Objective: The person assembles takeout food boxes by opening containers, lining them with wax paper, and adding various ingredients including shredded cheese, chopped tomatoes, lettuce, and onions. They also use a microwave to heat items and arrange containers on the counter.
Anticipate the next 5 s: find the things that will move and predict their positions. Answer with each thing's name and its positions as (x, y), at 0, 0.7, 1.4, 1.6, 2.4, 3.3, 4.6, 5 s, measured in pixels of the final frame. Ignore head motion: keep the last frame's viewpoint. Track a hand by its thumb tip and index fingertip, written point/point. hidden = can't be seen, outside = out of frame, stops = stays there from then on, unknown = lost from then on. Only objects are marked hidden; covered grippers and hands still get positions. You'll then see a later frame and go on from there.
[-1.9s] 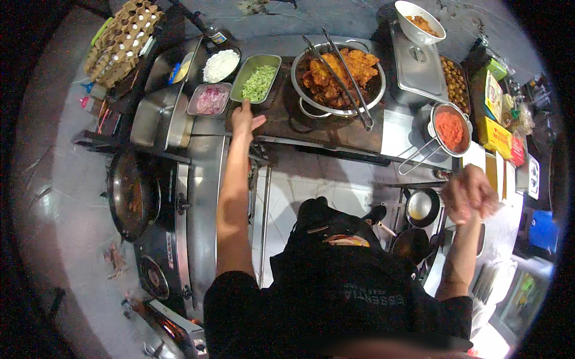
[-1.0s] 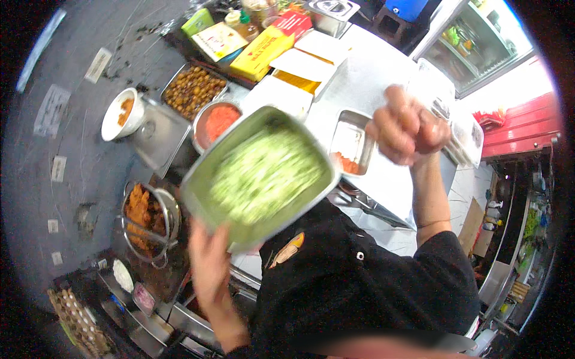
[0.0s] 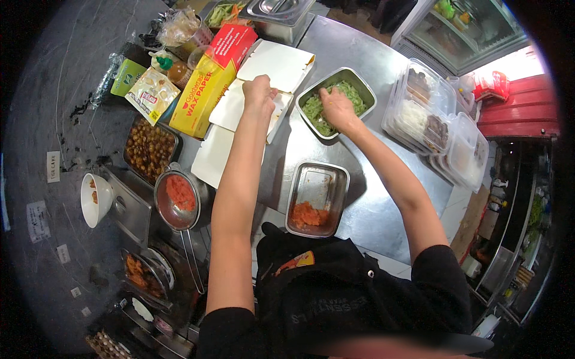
left hand: (267, 80)/(264, 75) (257, 34)/(261, 29) (259, 28)/(266, 22) (260, 33)/(267, 23) (264, 24)/(269, 23) (265, 21)/(268, 21) (269, 19)/(273, 20) (262, 29)/(271, 24)
right hand: (323, 111)/(323, 94) (344, 100)/(338, 91) (277, 62)/(272, 57) (263, 61)/(254, 58) (260, 63)/(256, 65) (267, 50)/(260, 49) (254, 52)/(250, 49) (331, 57)/(329, 49)

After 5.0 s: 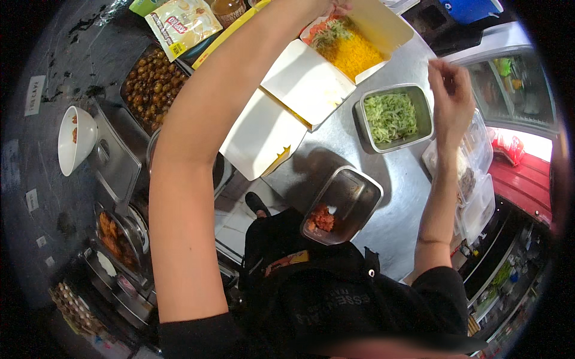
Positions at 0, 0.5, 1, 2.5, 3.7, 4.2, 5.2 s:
metal pan of chopped red onion: (126, 285) (126, 285) (126, 285) (129, 287) (342, 184) stops
metal pan with a little chopped tomato: (342, 205) (342, 205) (342, 205) (342, 205) (399, 222) (400, 217) (400, 217)
left hand: outside outside (353, 32)/(341, 21) (136, 296)/(137, 293) (313, 176)/(307, 159) (330, 38)/(329, 38) (345, 8)/(360, 0)
right hand: (422, 71)/(423, 61) (358, 42)/(349, 37) (413, 78)/(410, 72) (166, 335)/(162, 326) (405, 194)/(412, 186) (343, 165)/(350, 155) (338, 174)/(346, 163)

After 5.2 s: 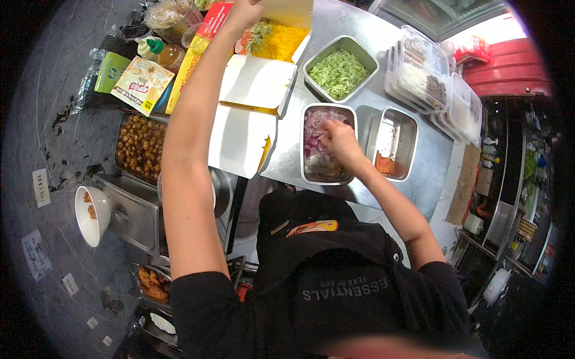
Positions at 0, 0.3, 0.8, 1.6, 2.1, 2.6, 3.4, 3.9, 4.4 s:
left hand: (256, 10)/outside (254, 5)/outside (260, 3)/outside outside outside outside outside (237, 93)/(265, 48) (254, 32)/(256, 23)
right hand: (321, 138)/(322, 126) (333, 129)/(326, 127) (327, 134)/(325, 137) (265, 36)/(262, 30) (270, 25)/(273, 22) (269, 38)/(272, 38) (272, 23)/(262, 22) (346, 51)/(339, 48) (335, 84)/(342, 70)

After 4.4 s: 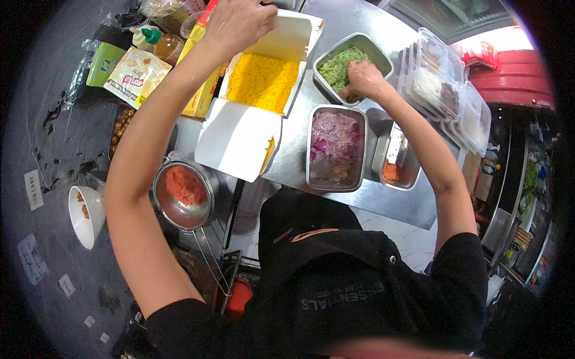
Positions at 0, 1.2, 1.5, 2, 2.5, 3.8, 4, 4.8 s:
left hand: (265, 25)/(267, 15) (275, 16)/(277, 6) stops
right hand: (347, 86)/(355, 71) (251, 58)/(249, 51) (248, 68)/(246, 64) (249, 65)/(245, 61) (249, 68)/(247, 66) (251, 62)/(250, 61) (255, 53)/(255, 50) (256, 76)/(256, 76)

